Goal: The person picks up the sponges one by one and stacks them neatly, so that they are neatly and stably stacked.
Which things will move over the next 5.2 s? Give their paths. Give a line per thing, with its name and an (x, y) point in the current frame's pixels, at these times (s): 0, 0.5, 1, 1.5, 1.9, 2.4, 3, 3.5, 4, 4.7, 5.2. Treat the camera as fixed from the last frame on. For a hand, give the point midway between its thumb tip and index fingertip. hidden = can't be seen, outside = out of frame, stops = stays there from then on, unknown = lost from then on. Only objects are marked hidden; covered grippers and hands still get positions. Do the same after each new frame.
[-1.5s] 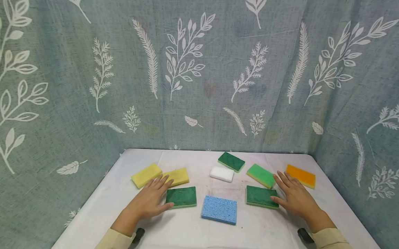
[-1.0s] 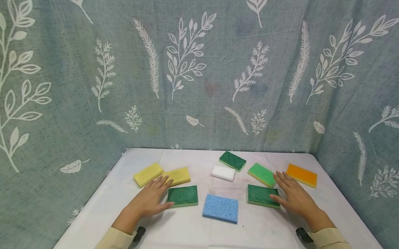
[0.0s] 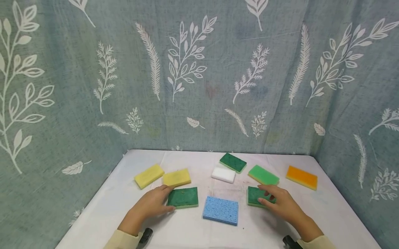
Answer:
dark green scouring sponge: (183, 198) (183, 198) (183, 198) (183, 196) (186, 190) (192, 192) (202, 197) (209, 200) (213, 202) (219, 205) (219, 206)
left hand: (169, 196) (170, 197) (169, 196) (169, 196) (171, 191) (178, 192) (186, 196) (194, 198) (198, 201) (204, 203) (204, 205)
right hand: (249, 193) (239, 202) (229, 208) (225, 208) (224, 209) (225, 209) (224, 209) (224, 209) stops

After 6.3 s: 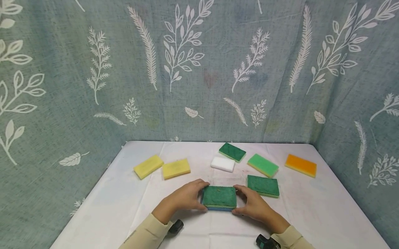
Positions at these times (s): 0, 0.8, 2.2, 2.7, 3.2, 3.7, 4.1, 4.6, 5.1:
yellow sponge: (176, 168) (176, 168) (176, 168) (179, 167) (188, 164) (194, 166) (199, 170) (206, 177) (210, 181)
left hand: (201, 195) (197, 192) (162, 168) (165, 168) (174, 165) (179, 168) (184, 172) (191, 178) (195, 182)

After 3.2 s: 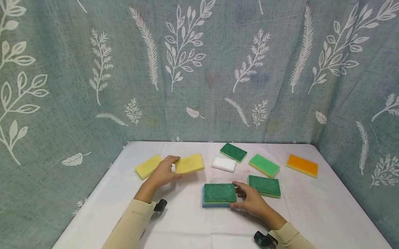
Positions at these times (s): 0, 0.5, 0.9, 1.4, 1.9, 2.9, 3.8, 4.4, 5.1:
yellow sponge: (190, 164) (196, 166) (200, 170) (207, 177) (211, 181) (219, 188) stops
left hand: (175, 166) (181, 168) (186, 172) (192, 178) (196, 182) (204, 187) stops

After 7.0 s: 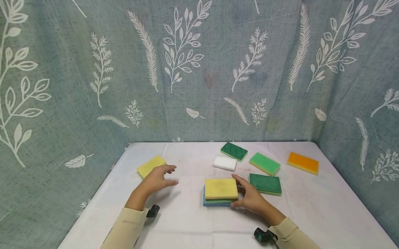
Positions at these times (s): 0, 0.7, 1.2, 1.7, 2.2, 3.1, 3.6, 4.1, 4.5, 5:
yellow sponge: (151, 165) (151, 165) (151, 165) (152, 167) (152, 166) (168, 164) (178, 165) (184, 166) (189, 167) (197, 170)
left hand: (170, 174) (162, 171) (147, 168) (141, 169) (139, 170) (157, 166) (167, 167) (173, 167) (178, 168) (185, 172)

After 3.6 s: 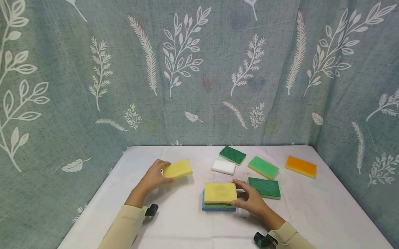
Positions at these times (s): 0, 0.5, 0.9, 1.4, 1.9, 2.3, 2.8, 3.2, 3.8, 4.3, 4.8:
yellow sponge: (178, 169) (184, 169) (189, 170) (197, 173) (203, 176) (209, 180) (216, 183) (219, 184) (221, 187) stops
left hand: (166, 171) (172, 171) (177, 172) (184, 175) (191, 178) (197, 181) (203, 184) (206, 185) (209, 188) stops

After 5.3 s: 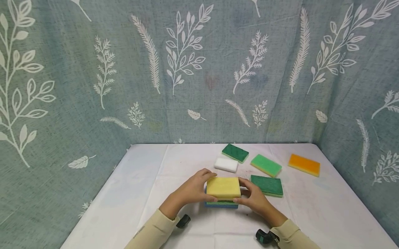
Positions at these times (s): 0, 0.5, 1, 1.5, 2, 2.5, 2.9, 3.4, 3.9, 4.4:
dark green scouring sponge: (267, 186) (267, 186) (267, 186) (267, 186) (266, 185) (266, 185) (264, 182) (262, 176) (251, 176) (243, 178)
right hand: (226, 187) (227, 187) (233, 184) (252, 181) (258, 183) (259, 186) (257, 182) (255, 176) (244, 177) (236, 178)

